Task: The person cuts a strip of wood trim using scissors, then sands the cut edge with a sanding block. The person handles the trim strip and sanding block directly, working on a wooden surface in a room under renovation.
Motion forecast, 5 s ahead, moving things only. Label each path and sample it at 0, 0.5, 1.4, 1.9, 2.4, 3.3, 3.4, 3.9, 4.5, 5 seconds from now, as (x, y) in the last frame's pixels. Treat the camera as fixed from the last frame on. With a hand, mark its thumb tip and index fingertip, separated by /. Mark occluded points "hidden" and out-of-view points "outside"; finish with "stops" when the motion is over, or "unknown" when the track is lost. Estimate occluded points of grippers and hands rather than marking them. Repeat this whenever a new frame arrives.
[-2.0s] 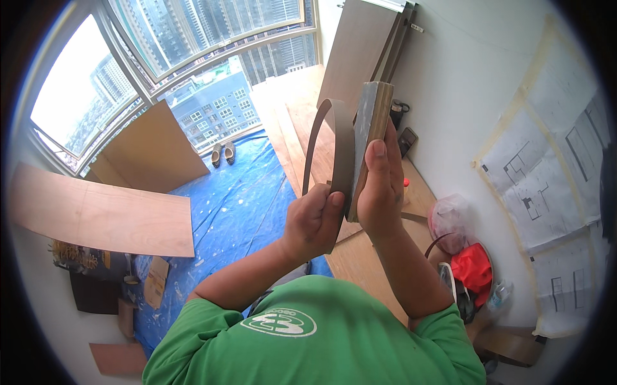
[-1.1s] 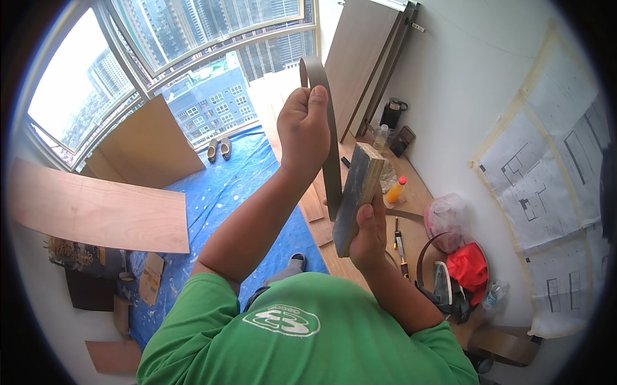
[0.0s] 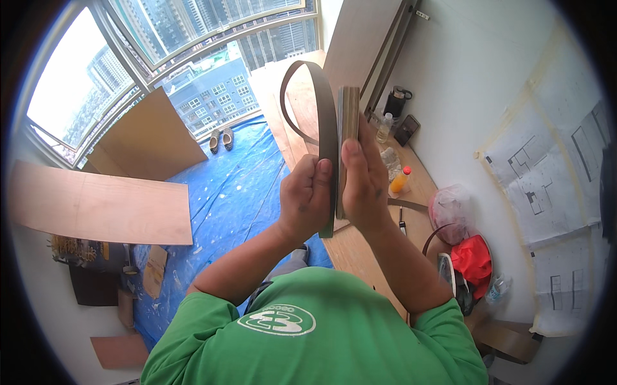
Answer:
long brown trim strip: (314, 69) (294, 63) (283, 94) (264, 111) (278, 93) (301, 81) (287, 76) (277, 89) (272, 100) (281, 95)
plywood sanding block: (348, 149) (346, 191) (335, 193) (354, 189) (321, 160) (343, 151) (332, 186) (345, 184) (359, 173) (336, 197)
left hand: (324, 155)/(324, 170) (292, 91)/(300, 109) (313, 122)/(315, 126) (302, 161)/(312, 169) (310, 162)/(314, 176) (322, 141)/(321, 159) (308, 124)/(309, 145) (300, 113)/(304, 134) (311, 151)/(308, 170) (305, 137)/(307, 156)
right hand: (347, 152)/(352, 117) (353, 187)/(346, 164) (345, 207)/(330, 172) (350, 193)/(352, 164) (327, 158)/(325, 130) (345, 161)/(347, 126) (336, 191)/(341, 153) (360, 175)/(347, 154) (365, 172)/(363, 145) (342, 186)/(338, 160)

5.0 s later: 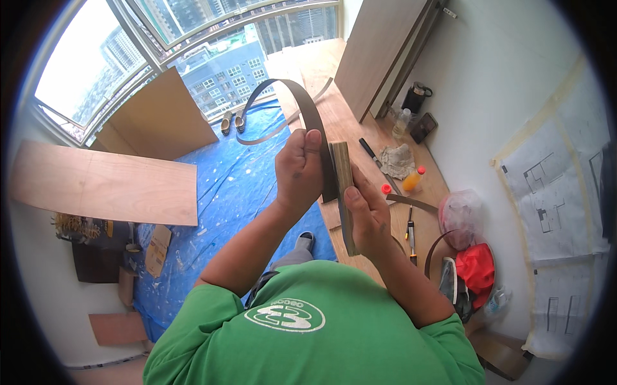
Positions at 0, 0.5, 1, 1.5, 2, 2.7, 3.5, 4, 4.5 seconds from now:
long brown trim strip: (291, 85) (306, 82) (327, 103) (333, 98) (283, 89) (270, 132) (266, 145) (200, 177) (182, 161)
plywood sanding block: (344, 196) (354, 191) (364, 155) (367, 156) (385, 268) hidden hidden (391, 285) (391, 285)
left hand: (315, 130)/(316, 151) (331, 139)/(331, 158) (343, 155)/(339, 173) (346, 156)/(343, 175) (302, 114)/(303, 136) (330, 174)/(325, 178) (295, 198)/(303, 179) (162, 160)/(171, 156) (138, 140)/(144, 137)
right hand: (352, 186)/(349, 156) (363, 179)/(358, 147) (369, 153)/(363, 128) (368, 158)/(366, 136) (376, 275)/(389, 262) (376, 258)/(377, 264) (299, 215)/(305, 204) (280, 228)/(285, 224) (304, 217)/(309, 215)

